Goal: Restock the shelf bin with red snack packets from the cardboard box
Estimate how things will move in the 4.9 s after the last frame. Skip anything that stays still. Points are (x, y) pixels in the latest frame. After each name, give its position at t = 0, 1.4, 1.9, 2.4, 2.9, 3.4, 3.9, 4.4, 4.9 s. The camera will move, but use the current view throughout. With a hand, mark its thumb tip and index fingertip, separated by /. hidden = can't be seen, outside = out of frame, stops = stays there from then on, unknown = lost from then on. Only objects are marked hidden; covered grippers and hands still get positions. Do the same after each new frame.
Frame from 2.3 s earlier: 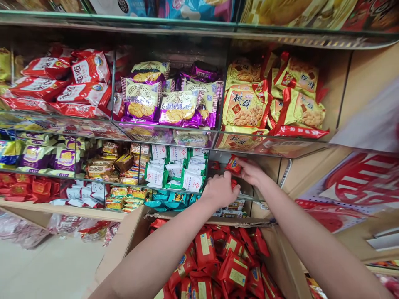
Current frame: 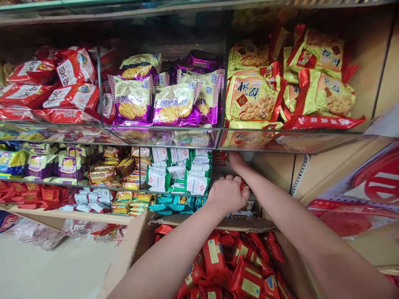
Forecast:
red snack packet: (243, 188) (242, 185) (226, 171) (226, 169) (224, 164) (222, 161) stops
right hand: (223, 162)/(221, 155) (240, 184)/(228, 179) (235, 170)/(233, 172) (223, 173)/(226, 169) (227, 166)/(226, 162) (224, 164)/(219, 157) (217, 170)/(223, 152) (218, 166)/(225, 154) (219, 162)/(225, 155)

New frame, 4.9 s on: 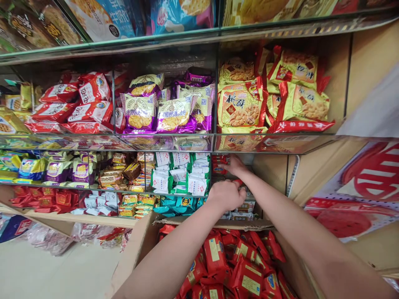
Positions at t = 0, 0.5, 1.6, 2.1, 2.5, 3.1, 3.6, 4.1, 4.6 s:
red snack packet: (219, 164) (224, 173) stops
red snack packet: (238, 184) (239, 184) (240, 254) (232, 266) (225, 251) (223, 172) (221, 169) (221, 165) (219, 166)
left hand: (244, 189)/(239, 187) (245, 191)/(235, 181) (227, 248)/(218, 246) (209, 247)/(211, 255) (204, 235)/(207, 243) (200, 269)/(200, 255) (199, 272)/(200, 263) (202, 274)/(203, 267) (202, 276)/(204, 272)
right hand: (219, 165)/(225, 158) (243, 191)/(234, 185) (264, 257)/(256, 258) (253, 267)/(248, 258) (240, 250)/(237, 247) (226, 168)/(226, 169) (221, 177)/(227, 168) (218, 178)/(227, 163) (218, 179)/(224, 159)

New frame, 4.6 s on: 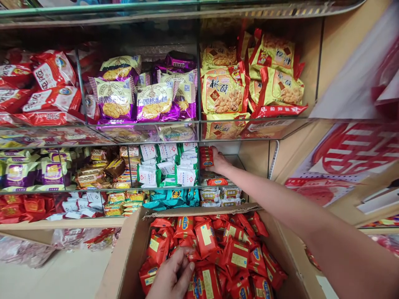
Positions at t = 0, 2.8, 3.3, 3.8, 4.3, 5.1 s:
red snack packet: (206, 158) hidden hidden hidden (245, 187) (230, 230)

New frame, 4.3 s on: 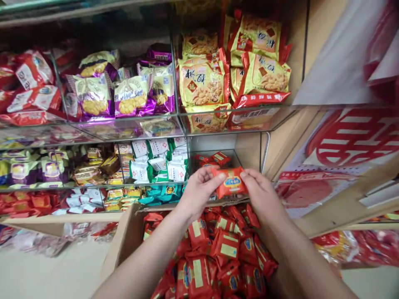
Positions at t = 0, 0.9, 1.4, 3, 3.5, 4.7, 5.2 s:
red snack packet: (210, 167) (210, 167) (210, 167) (210, 167) (209, 169) (204, 226) (211, 234)
red snack packet: (230, 182) (210, 224) (206, 224) (202, 150) stops
left hand: (226, 172)/(221, 166) (193, 206)/(200, 210) (189, 205)/(195, 211) (135, 253)/(138, 247) (135, 255)/(140, 250) (181, 218)/(186, 235) (182, 224)/(180, 246)
right hand: (242, 170)/(236, 177) (233, 210)/(228, 222) (227, 213)/(223, 216) (205, 150)/(208, 149) (203, 163)/(204, 158) (217, 216)/(215, 219) (225, 222)/(222, 224)

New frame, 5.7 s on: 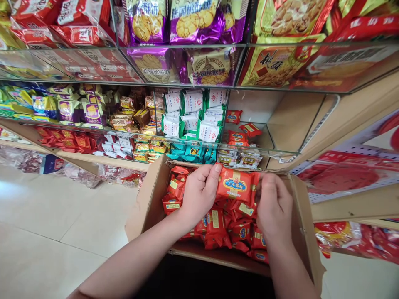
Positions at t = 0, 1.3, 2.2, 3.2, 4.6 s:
red snack packet: (250, 130) hidden (252, 117) (225, 184) (225, 191)
red snack packet: (236, 184) (234, 136) stops
left hand: (220, 167)/(213, 187) (190, 190)/(193, 186) (193, 193)/(195, 189) (211, 167)/(211, 180) (215, 178)/(219, 175)
right hand: (267, 177)/(252, 183) (232, 120)/(233, 114) (247, 124)/(257, 116) (244, 176)/(238, 181) (239, 189)/(237, 193)

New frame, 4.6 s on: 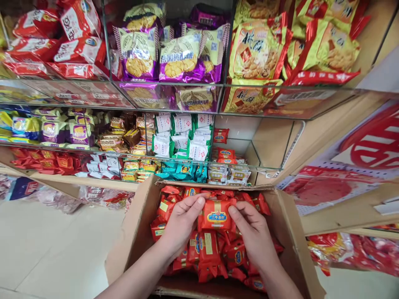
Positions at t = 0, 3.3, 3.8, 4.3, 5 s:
red snack packet: (216, 215) (218, 133) (219, 135) stops
red snack packet: (226, 154) (226, 154) (226, 154) (227, 152) (223, 194)
right hand: (231, 210)/(229, 215) (214, 137)/(224, 129) unknown

